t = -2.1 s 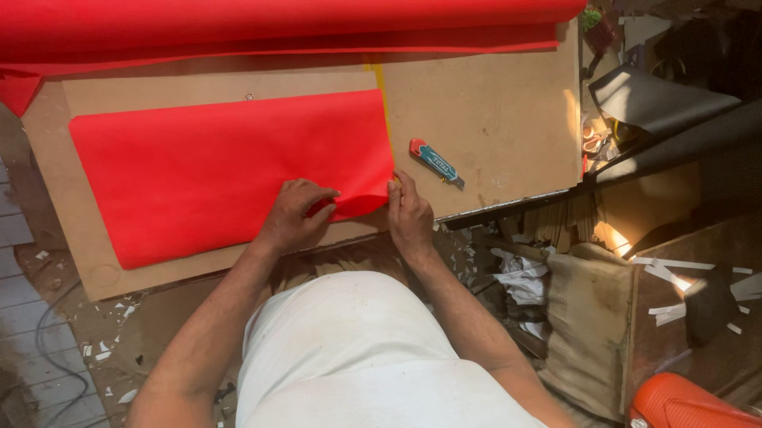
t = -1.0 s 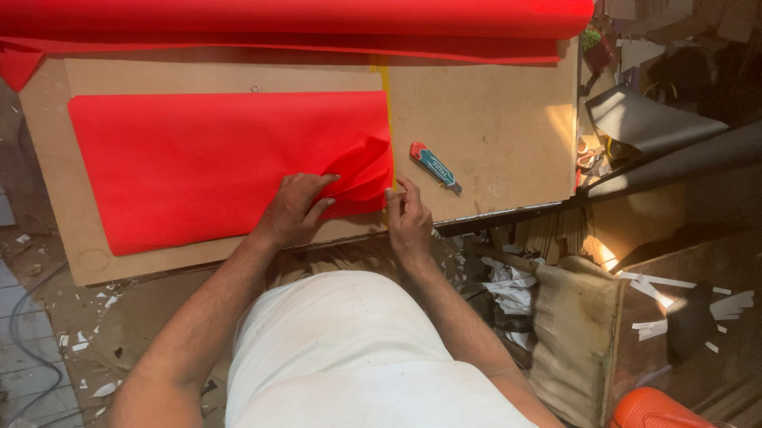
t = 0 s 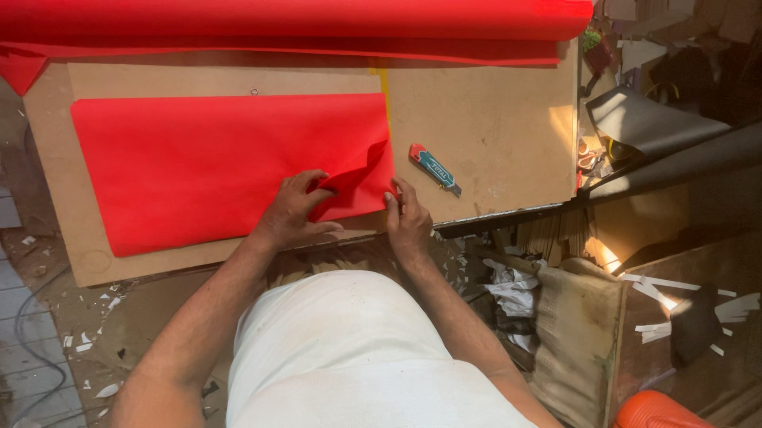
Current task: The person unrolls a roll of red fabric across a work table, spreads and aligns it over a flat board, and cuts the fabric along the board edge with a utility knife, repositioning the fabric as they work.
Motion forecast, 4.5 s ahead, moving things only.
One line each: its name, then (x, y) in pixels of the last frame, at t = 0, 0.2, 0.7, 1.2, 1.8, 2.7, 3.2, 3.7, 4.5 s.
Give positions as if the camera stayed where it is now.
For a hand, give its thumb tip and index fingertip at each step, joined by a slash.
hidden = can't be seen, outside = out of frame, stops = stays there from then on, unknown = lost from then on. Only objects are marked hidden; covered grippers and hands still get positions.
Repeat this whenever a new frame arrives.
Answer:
left hand: (332, 222)/(333, 193) (325, 202)/(329, 179) (321, 202)/(332, 175) (319, 196)/(327, 166) (323, 202)/(333, 180) (321, 210)/(333, 184) (315, 203)/(327, 187) (312, 207)/(327, 177) (326, 214)/(327, 195)
right hand: (388, 192)/(398, 177) (391, 190)/(399, 177) (389, 186)/(397, 173) (384, 188)/(396, 173) (381, 193)/(394, 174) (379, 197)/(394, 179) (373, 198)/(395, 179) (376, 193)/(394, 178) (386, 187)/(394, 173)

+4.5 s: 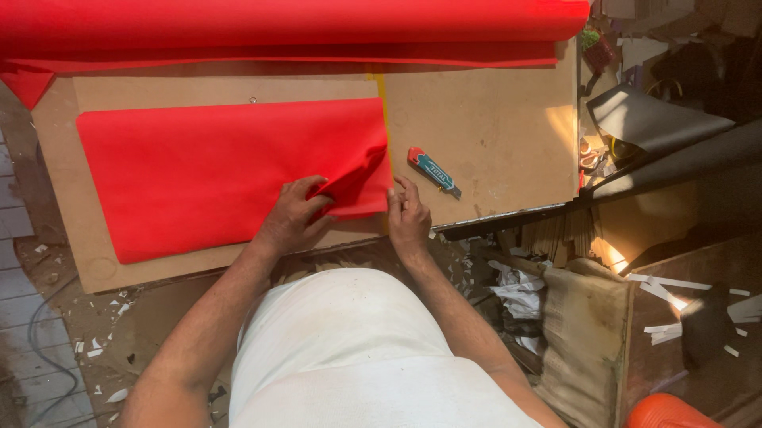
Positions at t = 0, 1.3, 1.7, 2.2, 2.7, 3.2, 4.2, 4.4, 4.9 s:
stack of cut red fabric sheets: (237, 177) (252, 163) (249, 167) (248, 169) (247, 171) (246, 166) (513, 257) (562, 291) (736, 347)
left hand: (331, 217)/(331, 198) (336, 216)/(334, 193) (331, 206)/(343, 179) (332, 205)/(340, 174) (326, 200)/(340, 170) (341, 225)/(337, 178) (501, 241)/(495, 234) (569, 243)/(566, 230) (726, 281)/(731, 269)
right hand: (390, 190)/(398, 176) (388, 189)/(396, 174) (385, 193)/(399, 172) (386, 194)/(400, 174) (387, 192)/(402, 170) (374, 169)/(380, 163) (571, 317)/(572, 305) (611, 369)/(610, 362) (738, 426)/outside

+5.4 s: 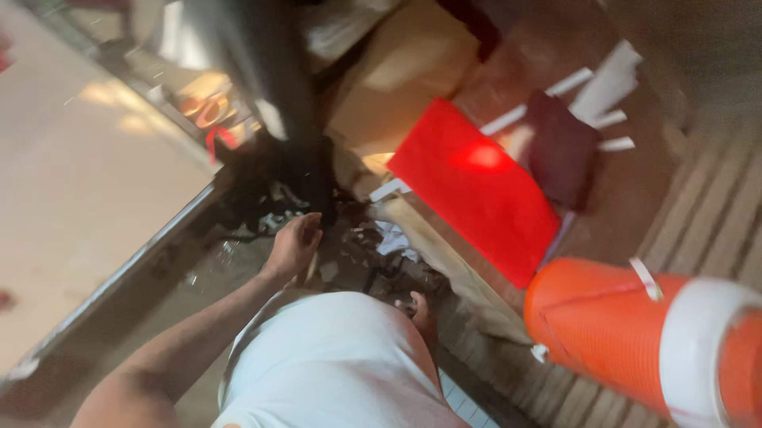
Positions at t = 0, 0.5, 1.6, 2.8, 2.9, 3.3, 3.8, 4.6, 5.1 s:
left hand: (317, 234)/(315, 215) (177, 385)/(138, 385) outside outside outside outside outside outside outside
right hand: (396, 302)/(413, 291) (374, 228)/(360, 226) outside outside outside outside outside outside outside

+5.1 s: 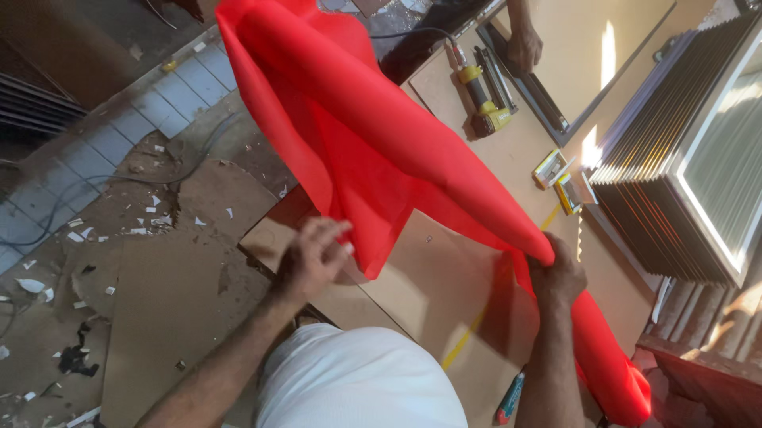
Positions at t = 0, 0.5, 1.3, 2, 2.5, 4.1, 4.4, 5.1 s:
roll of red fabric: (446, 172) (451, 218) (532, 228) (576, 331) (536, 283) (585, 210) (600, 246) (556, 223)
left hand: (347, 249)/(344, 225) (276, 121)/(265, 118) (72, 361)/(68, 333) outside (422, 398)/(418, 363) unknown
right hand: (527, 249)/(545, 234) (493, 268)/(499, 251) (540, 233)/(552, 220) (382, 397)/(371, 376) (562, 407)/(570, 392) (465, 380)/(498, 394) (472, 399)/(500, 408) outside

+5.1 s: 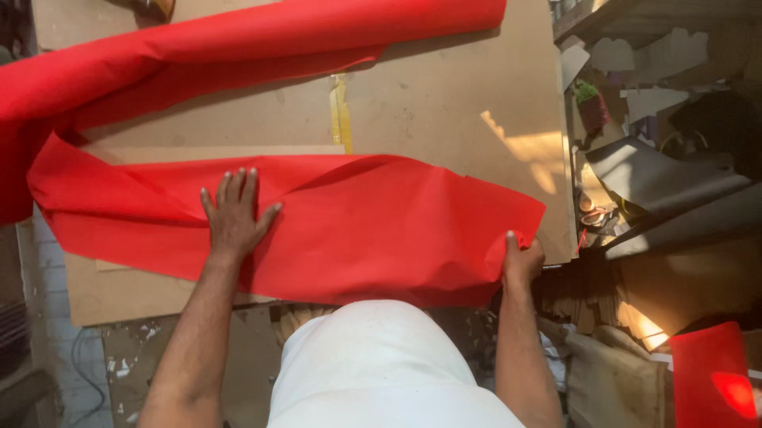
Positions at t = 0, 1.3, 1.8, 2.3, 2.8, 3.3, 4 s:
roll of red fabric: (202, 50) (305, 54) (212, 68) (150, 72) stops
teal and red utility knife: (443, 229) (443, 229) (438, 230) (373, 271) (343, 241) (411, 220) (487, 262)
rectangular brown board: (214, 152) (214, 152) (214, 152) (181, 254) (96, 311) (46, 339) (378, 207)
left hand: (282, 205)/(257, 168) (380, 248)/(366, 193) (375, 243)/(364, 195) (120, 253)/(65, 255) outside outside (266, 229)/(249, 222)
right hand: (505, 227)/(523, 226) (534, 200)/(532, 187) (431, 233)/(442, 222) (361, 280)/(362, 266) (341, 246)/(348, 214) (399, 222)/(416, 192) (475, 264)/(489, 246)

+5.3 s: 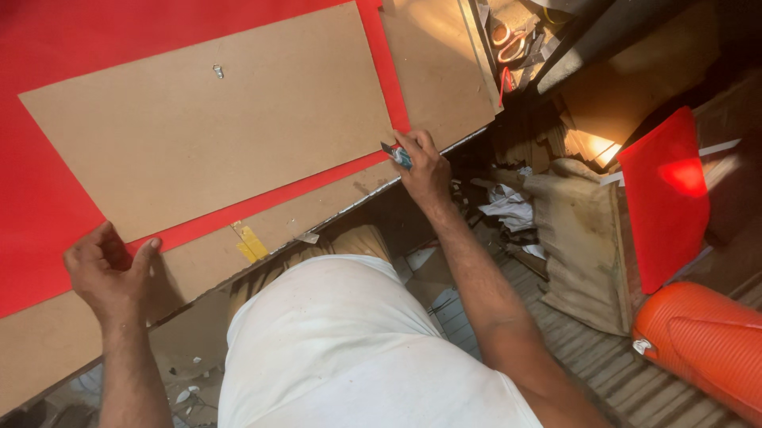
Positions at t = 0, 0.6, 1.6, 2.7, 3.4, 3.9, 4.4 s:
teal and red utility knife: (399, 156) (415, 159) stops
rectangular brown board: (220, 121) (242, 125) (259, 127) (263, 127) (260, 128) stops
left hand: (155, 245)/(113, 236) (156, 254)/(131, 243) (168, 247)/(137, 231) (176, 256)/(130, 235) (175, 252)/(147, 239) (175, 251)/(151, 243) (174, 255)/(153, 244)
right hand: (392, 157)/(397, 131) (417, 155)/(414, 141) (410, 152)/(411, 144) (411, 149)/(413, 144) (414, 150)/(415, 147) stops

